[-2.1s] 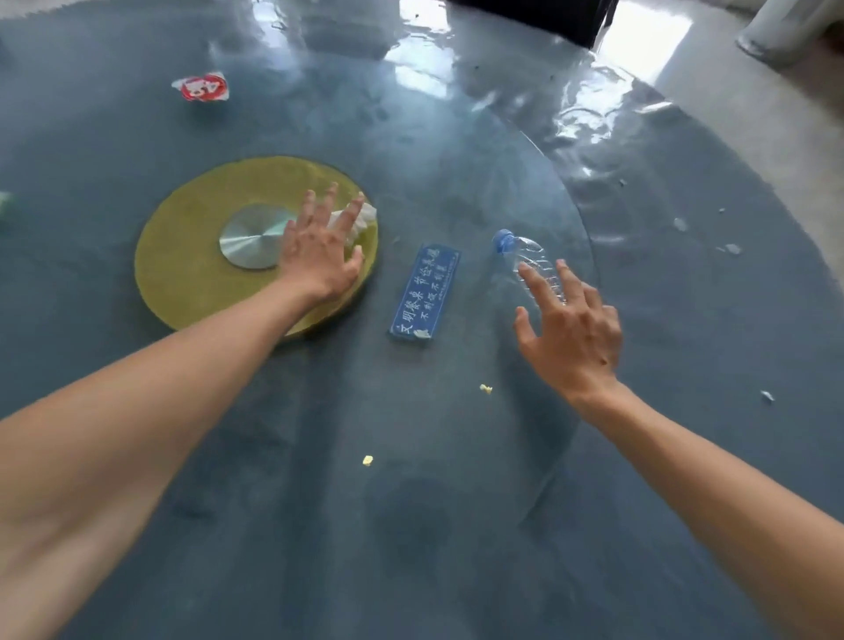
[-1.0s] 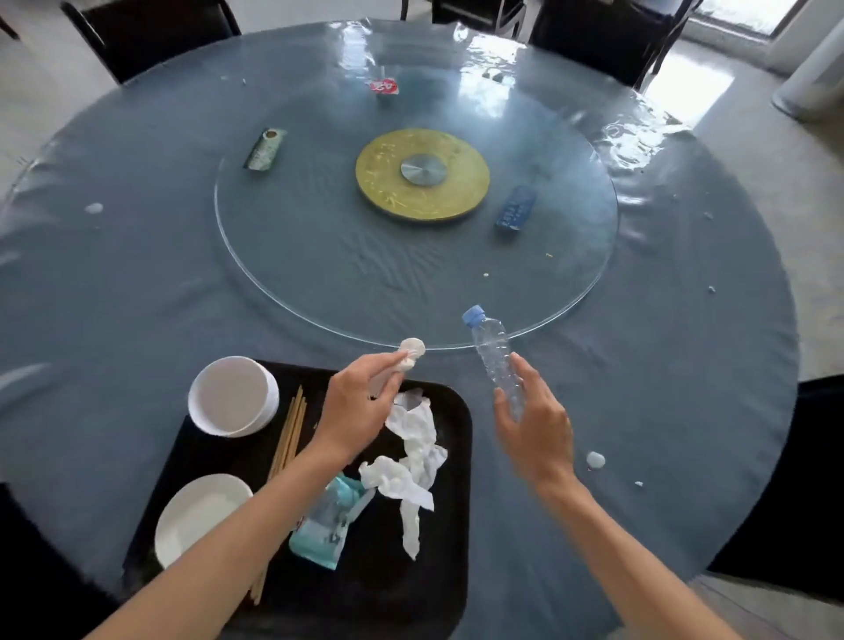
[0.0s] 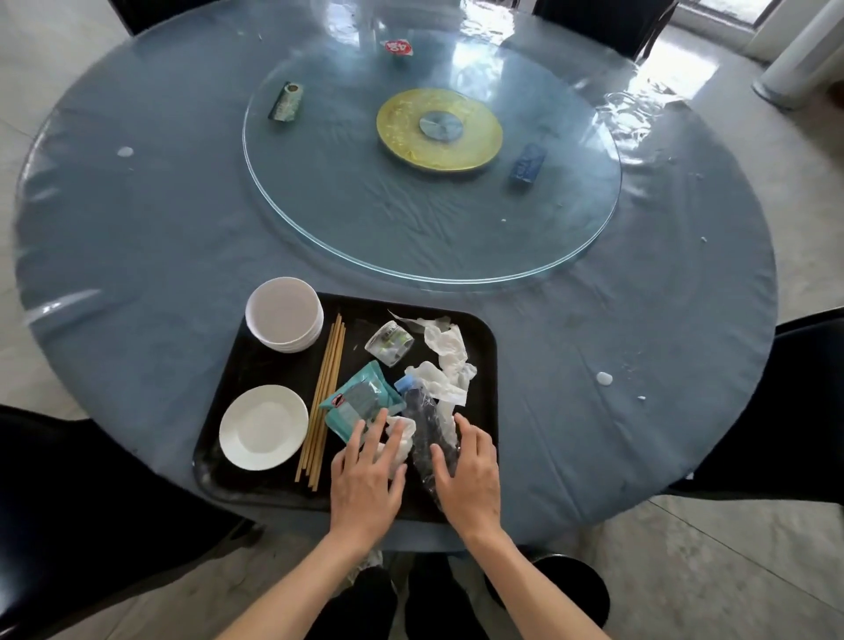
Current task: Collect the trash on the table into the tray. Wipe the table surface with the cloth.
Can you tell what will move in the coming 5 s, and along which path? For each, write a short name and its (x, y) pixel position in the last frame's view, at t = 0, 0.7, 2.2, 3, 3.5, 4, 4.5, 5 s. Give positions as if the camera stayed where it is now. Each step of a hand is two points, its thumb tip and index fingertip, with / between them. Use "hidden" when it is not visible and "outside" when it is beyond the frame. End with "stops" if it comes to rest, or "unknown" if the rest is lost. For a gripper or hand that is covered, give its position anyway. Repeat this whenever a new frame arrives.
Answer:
clear plastic bottle with blue cap: (429, 433) (444, 441) stops
left hand: (404, 476)/(397, 422) (442, 465)/(437, 402) outside unknown
right hand: (435, 449)/(457, 419) (492, 462)/(516, 419) outside unknown

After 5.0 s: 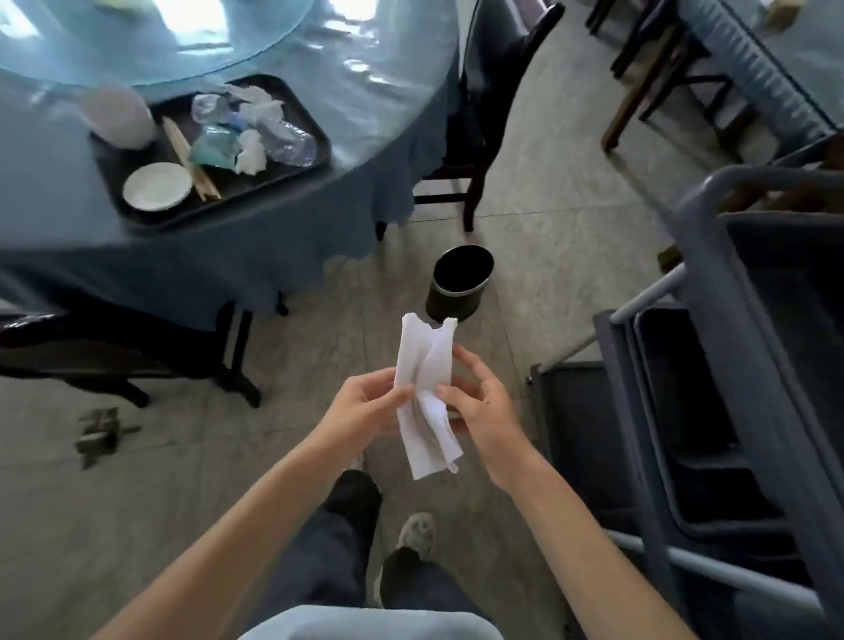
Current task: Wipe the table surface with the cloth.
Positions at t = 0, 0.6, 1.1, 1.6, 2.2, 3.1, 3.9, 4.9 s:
white cloth: (426, 396) (66, 499) outside outside outside outside outside outside
left hand: (412, 386)/(426, 378) outside outside outside outside outside outside outside
right hand: (438, 387)/(443, 344) (108, 433)/(91, 425) outside outside outside outside outside outside

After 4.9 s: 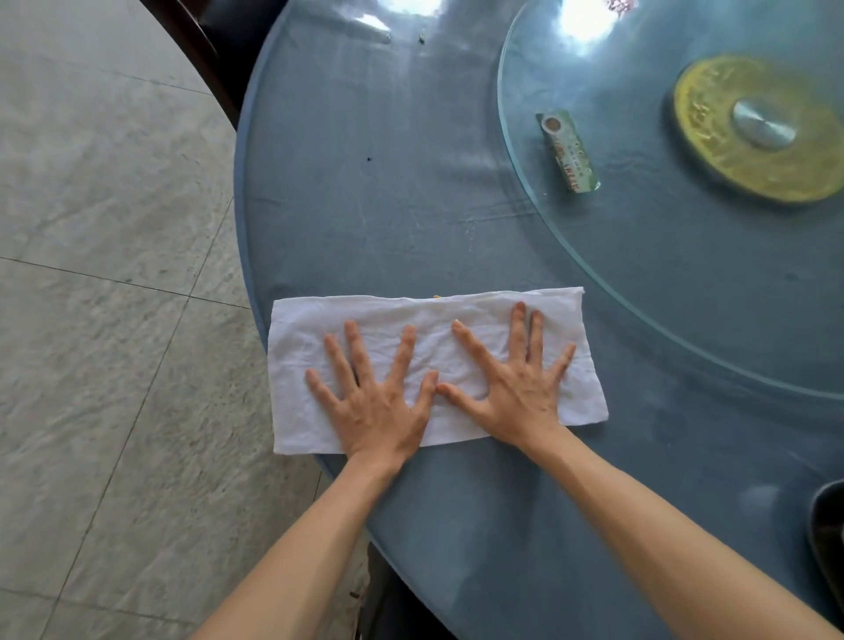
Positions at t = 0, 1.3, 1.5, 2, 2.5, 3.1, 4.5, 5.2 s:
white cloth: (435, 369) (374, 135) (372, 106) (375, 57) (396, 6) outside outside outside
left hand: (430, 374)/(401, 328) (371, 131)/(356, 98) (368, 99)/(357, 68) (375, 47)/(370, 14) outside outside outside outside
right hand: (442, 383)/(466, 320) (377, 139)/(404, 102) (375, 108)/(404, 74) (380, 57)/(411, 29) outside outside outside outside

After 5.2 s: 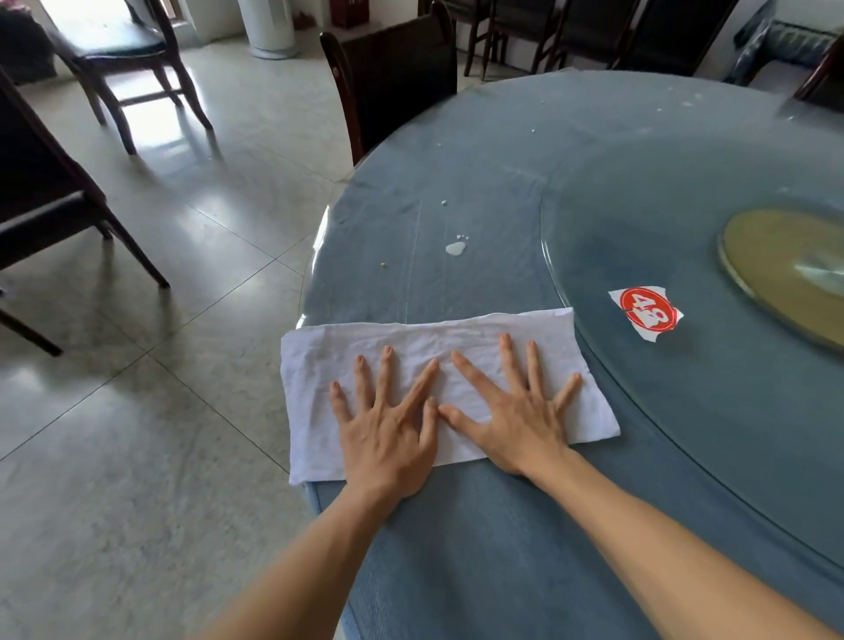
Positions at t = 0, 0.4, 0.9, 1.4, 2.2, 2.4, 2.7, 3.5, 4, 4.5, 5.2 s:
white cloth: (443, 392) (423, 327) (420, 271) (430, 204) (467, 137) (475, 130) (496, 119) (547, 96) (559, 94) (581, 93) (624, 93)
left hand: (431, 398)/(429, 352) (415, 328)/(417, 289) (417, 266)/(423, 235) (427, 200)/(439, 178) (462, 134)/(476, 120) (472, 127)/(488, 111) (491, 113)/(508, 102) (544, 87)/(562, 80) (560, 85)/(579, 81) (585, 85)/(606, 80) (631, 86)/(652, 85)
right hand: (442, 405)/(460, 348) (425, 333)/(445, 290) (422, 269)/(447, 239) (433, 203)/(459, 183) (465, 135)/(492, 127) (476, 129)/(503, 115) (495, 113)/(522, 110) (545, 89)/(573, 92) (563, 93)/(589, 89) (586, 90)/(613, 91) (632, 89)/(659, 91)

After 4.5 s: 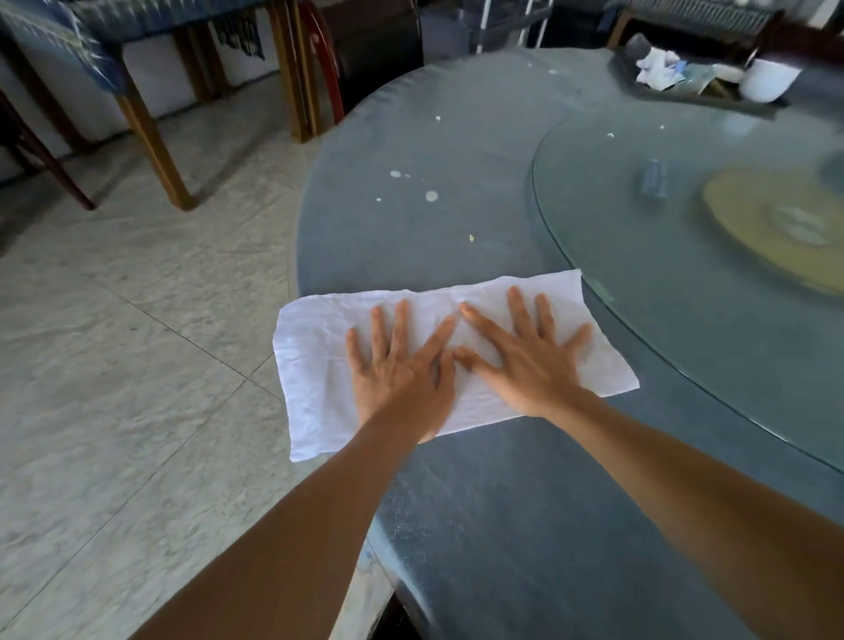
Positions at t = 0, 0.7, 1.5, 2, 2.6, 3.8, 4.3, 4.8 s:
white cloth: (446, 360) (417, 276) (407, 198) (420, 149) (433, 125) (420, 141) (410, 193) (418, 189)
left hand: (449, 350)/(450, 307) (419, 261)/(426, 233) (410, 179)/(422, 160) (419, 131)/(433, 119) (434, 109)/(448, 99) (411, 151)/(401, 157) (403, 211)/(411, 193) (410, 202)/(417, 181)
right hand: (457, 349)/(470, 301) (429, 264)/(446, 229) (419, 182)/(441, 162) (427, 135)/(449, 125) (440, 112)/(462, 104) (484, 181)/(483, 186) (414, 201)/(440, 188) (420, 200)/(442, 185)

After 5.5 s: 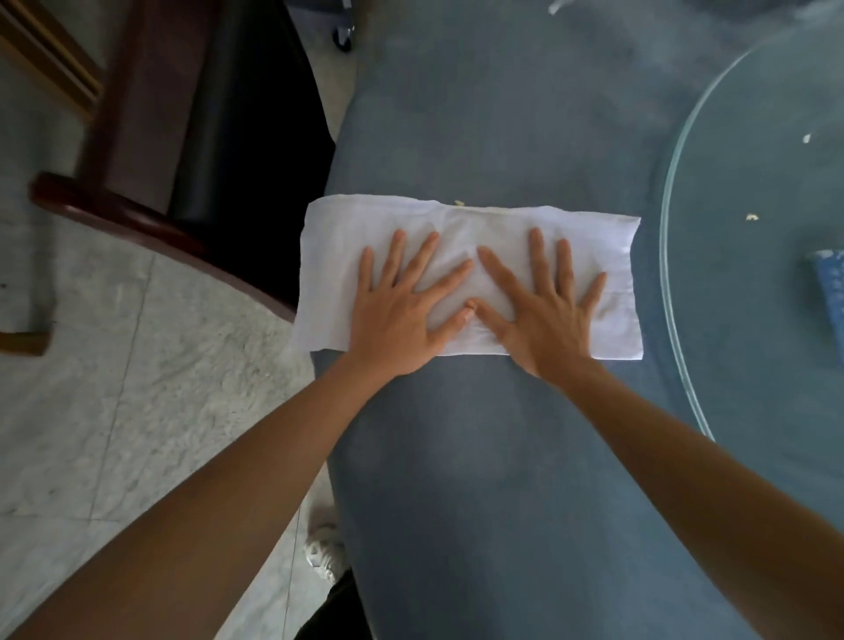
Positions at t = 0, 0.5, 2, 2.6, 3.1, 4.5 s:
white cloth: (468, 278) (473, 146) outside outside outside outside
left hand: (465, 310)/(462, 260) (468, 158)/(481, 120) outside outside outside outside
right hand: (477, 302)/(493, 249) (478, 158)/(506, 122) outside outside outside outside/(577, 11)

